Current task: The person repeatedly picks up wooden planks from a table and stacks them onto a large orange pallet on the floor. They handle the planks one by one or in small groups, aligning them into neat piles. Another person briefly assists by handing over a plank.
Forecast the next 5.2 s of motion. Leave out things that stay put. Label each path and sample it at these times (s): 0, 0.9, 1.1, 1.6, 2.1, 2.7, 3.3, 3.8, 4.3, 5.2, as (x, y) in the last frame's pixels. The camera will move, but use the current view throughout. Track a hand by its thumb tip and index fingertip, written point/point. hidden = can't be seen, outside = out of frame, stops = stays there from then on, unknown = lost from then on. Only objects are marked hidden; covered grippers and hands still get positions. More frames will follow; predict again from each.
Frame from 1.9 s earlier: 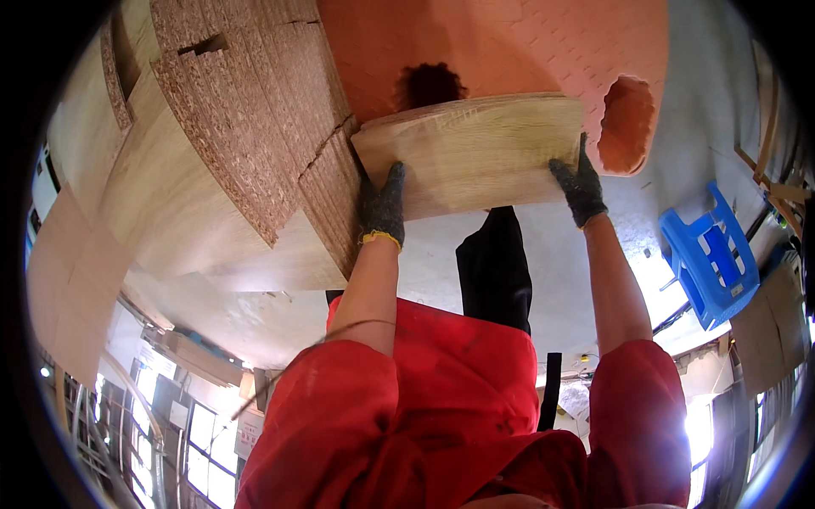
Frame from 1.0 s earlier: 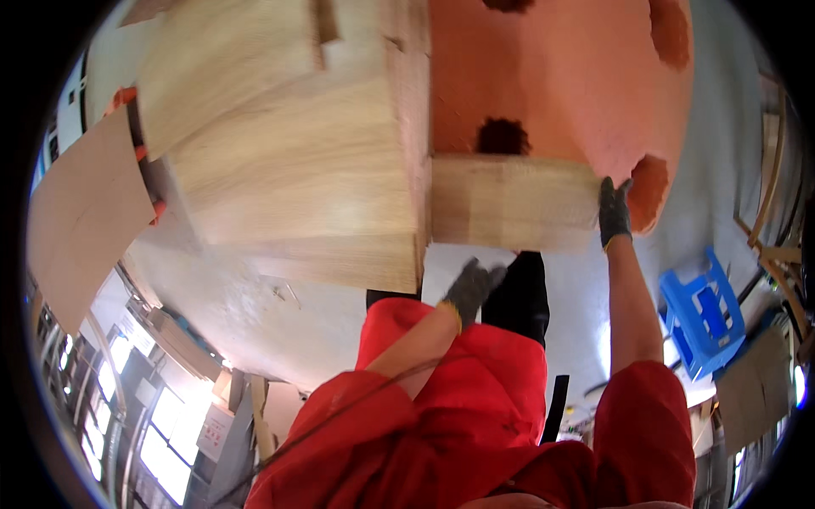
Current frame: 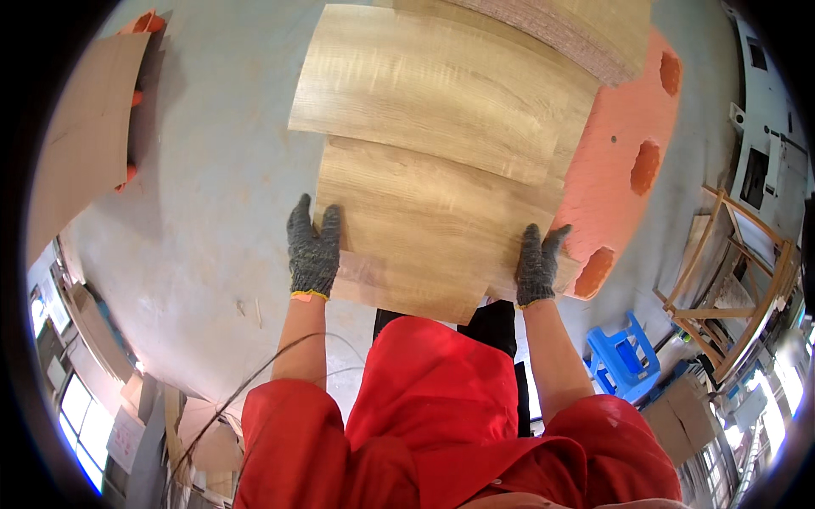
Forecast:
left hand: (329, 208)/(299, 197) (392, 76)/(360, 64) (401, 76)/(370, 64) (389, 79)/(356, 66) (391, 83)/(357, 65) (254, 206)/(259, 196) (281, 143)/(291, 138) (383, 103)/(387, 99) (411, 93)/(411, 93) (400, 86)/(401, 86)
right hand: (530, 228)/(569, 223) (586, 148)/(618, 146) (590, 151)/(621, 146) (573, 149)/(609, 149) (573, 150)/(610, 152) (551, 122)/(588, 123) (550, 139)/(584, 133) (618, 179)/(616, 174) (615, 206)/(613, 204) (592, 226)/(591, 224)

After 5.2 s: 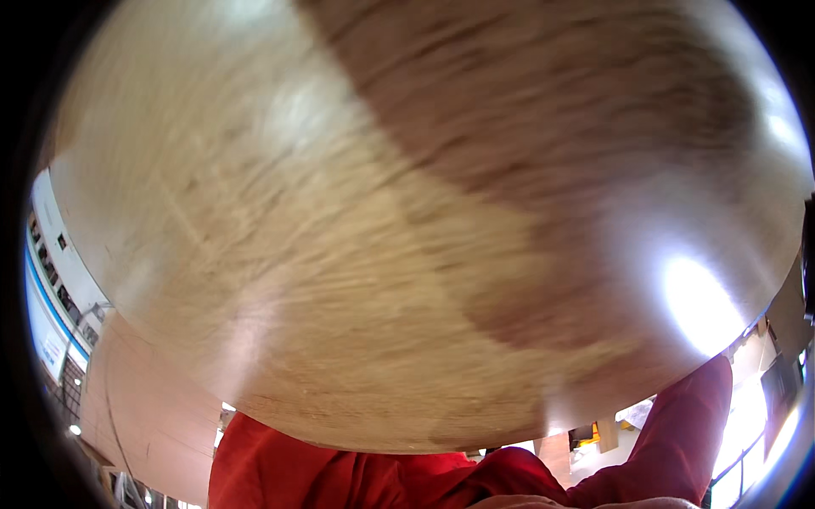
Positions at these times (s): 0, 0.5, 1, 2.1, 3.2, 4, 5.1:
single light oak plank: hidden hidden hidden hidden (408, 193) (423, 228) (404, 217)
left hand: (436, 204)/(434, 193) (429, 202)/(428, 192) (392, 233)/(405, 222) (390, 190)/(396, 170) (416, 208)/(416, 189) (403, 210)/(394, 171) (409, 212)/(403, 178)
right hand: (697, 241)/(695, 231) (691, 247)/(688, 236) (673, 324)/(667, 312) (403, 246)/(407, 231) (421, 227)/(413, 218) (442, 254)/(441, 256) (418, 234)/(428, 226)

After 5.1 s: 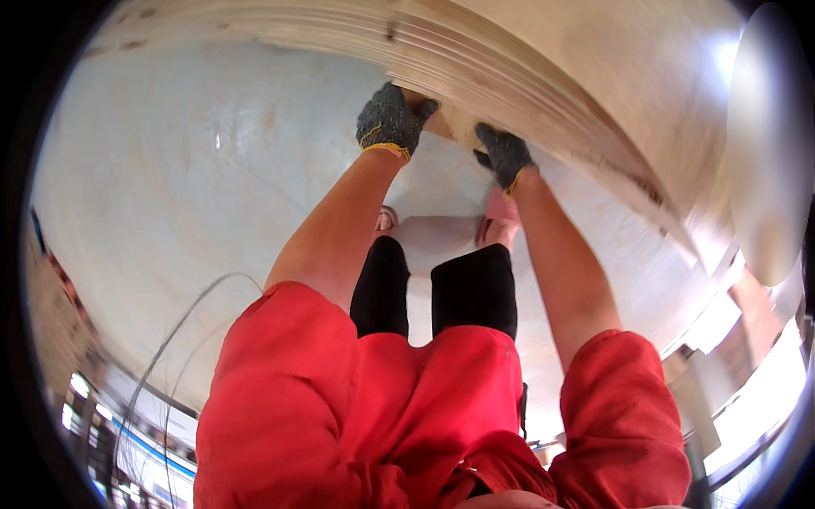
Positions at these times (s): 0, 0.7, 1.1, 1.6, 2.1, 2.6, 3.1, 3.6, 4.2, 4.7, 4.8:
single light oak plank: (446, 121) (445, 133) (440, 166) (474, 157) (466, 132) (463, 127) (459, 130) (449, 145) (441, 165) (470, 262) (489, 303)
stack of oak planks: hidden (465, 93) (465, 93) (469, 61) (506, 34) (514, 55) (514, 55) (514, 55) (514, 55) hidden hidden
left hand: (440, 103)/(408, 88) (423, 108)/(384, 99) (420, 152)/(383, 114) (457, 109)/(462, 112) (488, 79)/(479, 81) (459, 68)/(427, 39) (451, 63)/(409, 45) (431, 101)/(391, 92) (420, 103)/(384, 105) (464, 222)/(438, 207) (484, 264)/(459, 244)
right hand: (475, 127)/(478, 118) (463, 131)/(460, 135) (459, 154)/(449, 153) (469, 136)/(455, 139) (466, 139)/(452, 139) (479, 109)/(477, 114) (491, 122)/(483, 127) (476, 157)/(477, 159) (453, 196)/(455, 199) (457, 303)/(454, 299) (480, 348)/(472, 337)

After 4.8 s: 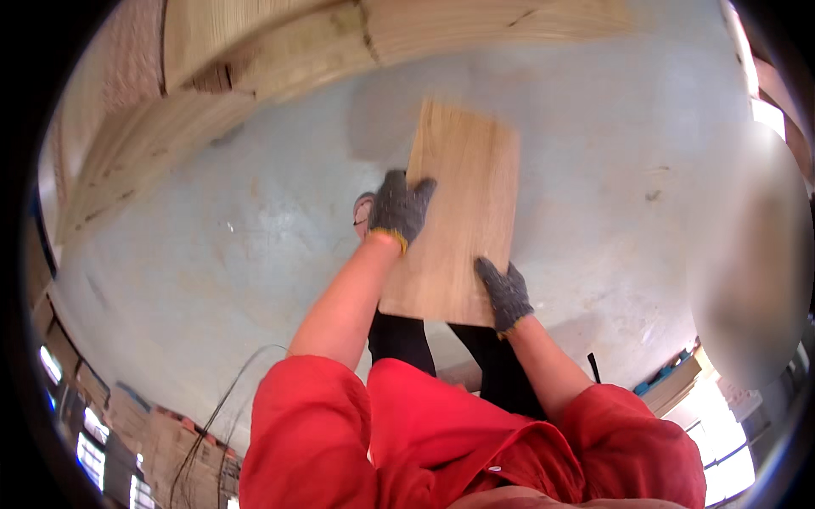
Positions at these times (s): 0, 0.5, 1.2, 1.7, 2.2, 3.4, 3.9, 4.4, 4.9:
single light oak plank: (452, 214) (661, 321) hidden hidden hidden hidden hidden hidden hidden
left hand: (428, 186)/(405, 185) (659, 286)/(605, 238) (662, 11)/(622, 16) unknown
right hand: (481, 262)/(483, 260) (639, 403)/(622, 374) unknown

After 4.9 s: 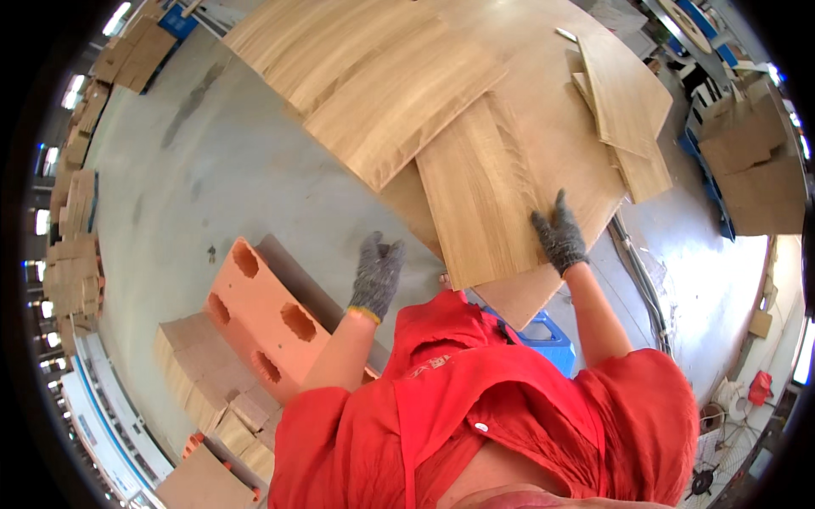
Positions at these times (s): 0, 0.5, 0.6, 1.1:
oak plank with dark grain stripe: (401, 104) (401, 104) (401, 104) (433, 191)
oak plank with wavy grain: (481, 191) (507, 245) (523, 264) (528, 277)
left hand: (416, 261)/(407, 244) (510, 314)/(501, 328) (523, 336)/(510, 354) (426, 186)/(396, 168)
right hand: (533, 211)/(563, 187) (558, 259)/(573, 240) (574, 268)/(590, 252) (567, 315)/(562, 305)

